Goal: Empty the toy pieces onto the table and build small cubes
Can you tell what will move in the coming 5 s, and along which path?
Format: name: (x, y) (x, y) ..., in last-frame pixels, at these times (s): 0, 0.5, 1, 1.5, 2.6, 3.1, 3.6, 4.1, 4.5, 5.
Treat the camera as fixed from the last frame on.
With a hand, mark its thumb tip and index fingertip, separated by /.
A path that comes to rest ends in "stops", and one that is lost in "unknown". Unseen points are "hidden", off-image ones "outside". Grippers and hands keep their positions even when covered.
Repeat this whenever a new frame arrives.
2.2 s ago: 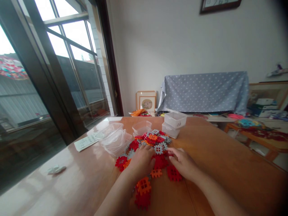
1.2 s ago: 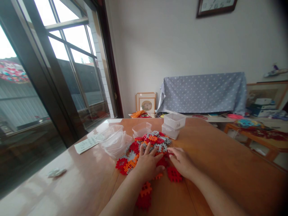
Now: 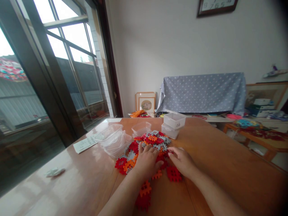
orange square toy piece: (145, 188) (145, 188) (145, 188) (144, 189) (165, 155) (147, 157) (147, 157) (147, 157) hidden hidden
left hand: (164, 163)/(161, 155) (147, 157)/(149, 158) (146, 155)/(147, 156) (148, 154)/(148, 153) (156, 152)/(155, 153) (142, 156)/(145, 155) (145, 153)/(148, 150) (141, 149)/(143, 145) (150, 152)/(152, 145) (157, 144)/(161, 142)
right hand: (171, 153)/(167, 150) (166, 164)/(162, 160) (149, 199)/(143, 177) (147, 203)/(148, 184) (165, 162)/(167, 152) (170, 154)/(168, 151) (178, 152)/(173, 148) (177, 152)/(173, 145) (176, 152)/(172, 146) (177, 149)/(173, 144)

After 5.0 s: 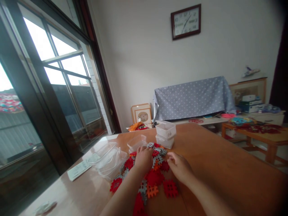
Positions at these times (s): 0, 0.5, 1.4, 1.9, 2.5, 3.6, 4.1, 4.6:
red square toy piece: hidden hidden (151, 159) (159, 165) (158, 167) (170, 185) (170, 186) (170, 188)
left hand: (151, 158)/(155, 154) (153, 156)/(156, 155) (148, 164)/(154, 160) (154, 169)/(155, 159) (157, 170)/(151, 168) (162, 182)/(160, 180) (163, 184)/(163, 182) (156, 180)/(157, 177)
right hand: (170, 160)/(167, 155) (170, 159)/(167, 155) (167, 162)/(164, 157) (164, 164)/(162, 159) (162, 165)/(161, 159) (175, 194)/(168, 181) (175, 196)/(169, 184) (170, 171)/(168, 168)

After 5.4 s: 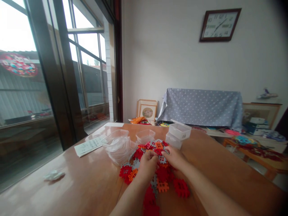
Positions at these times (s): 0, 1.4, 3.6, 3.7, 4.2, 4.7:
red square toy piece: (166, 150) (174, 166) (182, 185) stops
left hand: (158, 160)/(157, 158) (175, 173)/(172, 172) (179, 182)/(179, 183) (180, 181)/(180, 183) (164, 164)/(165, 164) (165, 162)/(163, 160)
right hand: (163, 152)/(165, 152) (179, 175)/(176, 159) (189, 195)/(184, 187) (188, 196)/(183, 187) (186, 173)/(181, 168) (187, 162)/(186, 170)

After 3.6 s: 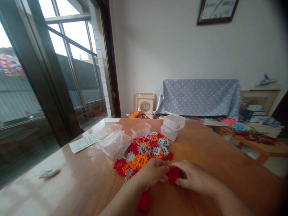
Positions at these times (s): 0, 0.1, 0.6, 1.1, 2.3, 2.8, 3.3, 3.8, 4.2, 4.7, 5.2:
red square toy piece: hidden hidden hidden hidden (155, 137) (167, 151) (167, 154) (171, 164) (172, 171) (173, 172) (173, 174)
left hand: (169, 171)/(170, 172) (170, 171)/(170, 172) (156, 155)/(157, 155) (157, 153)/(156, 152) (159, 140)/(158, 142) (175, 157)/(168, 156) (170, 157)/(165, 158) (171, 155)/(166, 159) (166, 155)/(163, 158) (159, 150)/(156, 153) (142, 145)/(142, 146)
right hand: (178, 183)/(174, 175) (178, 184)/(174, 176) (176, 163)/(172, 159) (178, 152)/(177, 160) (185, 148)/(183, 155) (179, 154)/(173, 153) (174, 161)/(173, 149) (176, 171)/(173, 160) (179, 179)/(175, 168) (179, 181)/(175, 170) (176, 165)/(173, 157)

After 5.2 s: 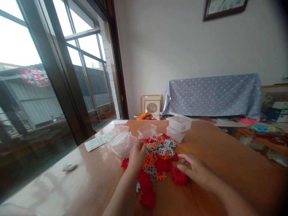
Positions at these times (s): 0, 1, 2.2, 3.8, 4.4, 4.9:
left hand: (147, 145)/(146, 146) (151, 151)/(152, 142) (147, 140)/(144, 141) (138, 136)/(141, 138) unknown
right hand: (180, 166)/(178, 158) (178, 163)/(176, 160) (178, 162)/(176, 159) (173, 164)/(169, 158) (155, 154)/(152, 145) (135, 150)/(138, 143)

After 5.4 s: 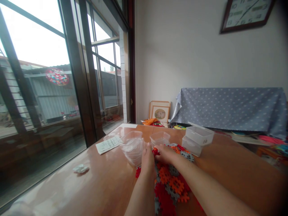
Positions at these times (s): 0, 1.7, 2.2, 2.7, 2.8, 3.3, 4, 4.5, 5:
red gear toy piece: (156, 152) (185, 159) (188, 167) (188, 169) (188, 169) (194, 162) (216, 180) stops
right hand: (155, 157)/(156, 153) (191, 166)/(179, 156) (198, 169)/(188, 161) (199, 169)/(190, 161) (201, 174)/(189, 164) (201, 166)/(194, 161) (220, 176)/(213, 173) (219, 178)/(215, 173) (217, 183)/(214, 180)

